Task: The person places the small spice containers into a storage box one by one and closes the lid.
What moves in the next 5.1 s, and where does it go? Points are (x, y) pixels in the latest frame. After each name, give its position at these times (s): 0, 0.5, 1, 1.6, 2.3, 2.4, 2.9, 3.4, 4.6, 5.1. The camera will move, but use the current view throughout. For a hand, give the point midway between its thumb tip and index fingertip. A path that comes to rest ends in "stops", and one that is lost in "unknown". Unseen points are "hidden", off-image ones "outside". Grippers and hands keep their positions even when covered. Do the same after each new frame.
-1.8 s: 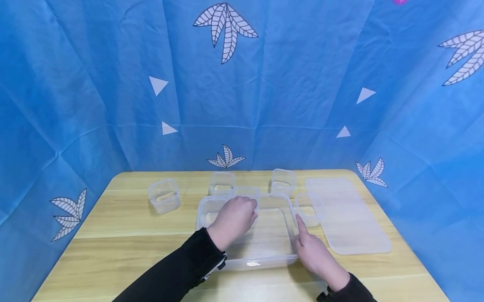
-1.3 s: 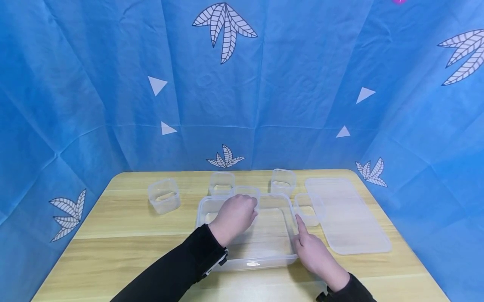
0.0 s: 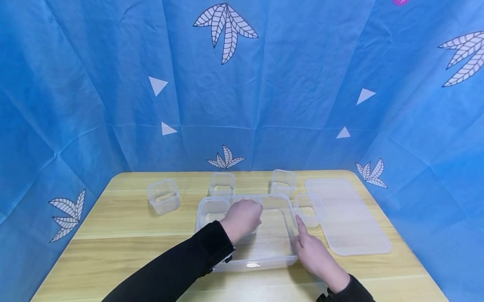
left hand: (253, 221) (254, 224) (251, 226) (249, 230) (250, 230) (251, 230) (248, 231) (242, 228) (243, 223) (243, 221)

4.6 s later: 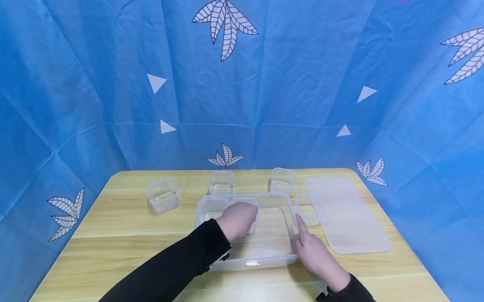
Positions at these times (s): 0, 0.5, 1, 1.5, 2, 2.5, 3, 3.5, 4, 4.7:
left hand: (243, 222) (243, 220) (243, 222) (249, 221) (241, 210) (224, 198) (205, 192) (185, 190) (175, 191) (170, 197)

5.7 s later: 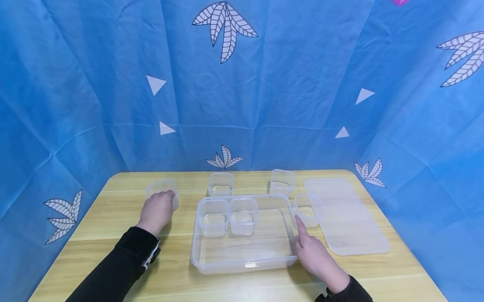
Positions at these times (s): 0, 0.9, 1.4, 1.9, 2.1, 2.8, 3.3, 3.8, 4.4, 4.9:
small clear square spice container: (163, 195) (163, 196) (165, 193) (172, 190) (176, 190) (190, 195) (200, 201) (211, 213) (215, 222) (216, 228)
left hand: (165, 200) (165, 200) (168, 197) (176, 195) (180, 197) (195, 207) (204, 215) (213, 228) (219, 241) (221, 245)

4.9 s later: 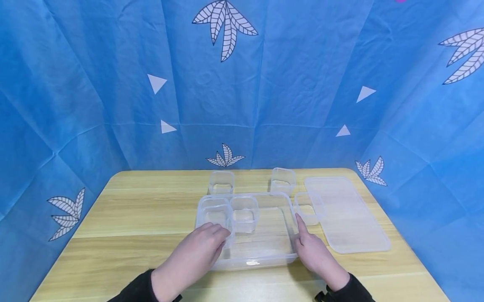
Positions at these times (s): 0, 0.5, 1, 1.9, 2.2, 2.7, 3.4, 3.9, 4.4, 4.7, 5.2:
small clear square spice container: (216, 226) (215, 231) (214, 233) (213, 238) (213, 239) (214, 240) stops
left hand: (222, 242) (222, 246) (219, 251) (216, 256) (216, 256) (218, 259) (216, 262) (215, 262) (214, 262) (215, 260) (215, 251)

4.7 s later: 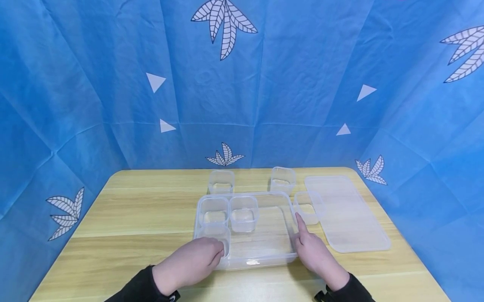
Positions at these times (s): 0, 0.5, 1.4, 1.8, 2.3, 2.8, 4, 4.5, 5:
left hand: (215, 259) (215, 251) (207, 233) (203, 220) (195, 214) (192, 217) stops

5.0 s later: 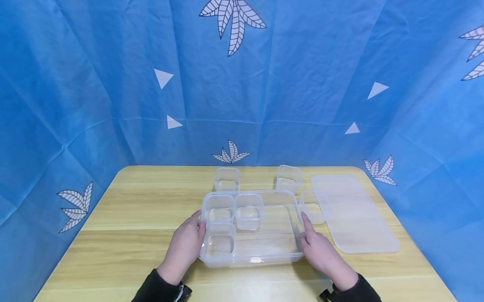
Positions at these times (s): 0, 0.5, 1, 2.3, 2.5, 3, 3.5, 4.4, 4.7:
right hand: (298, 224) (297, 224) (298, 222) (307, 200) (305, 201) (302, 211) (302, 215) (306, 215) (306, 214)

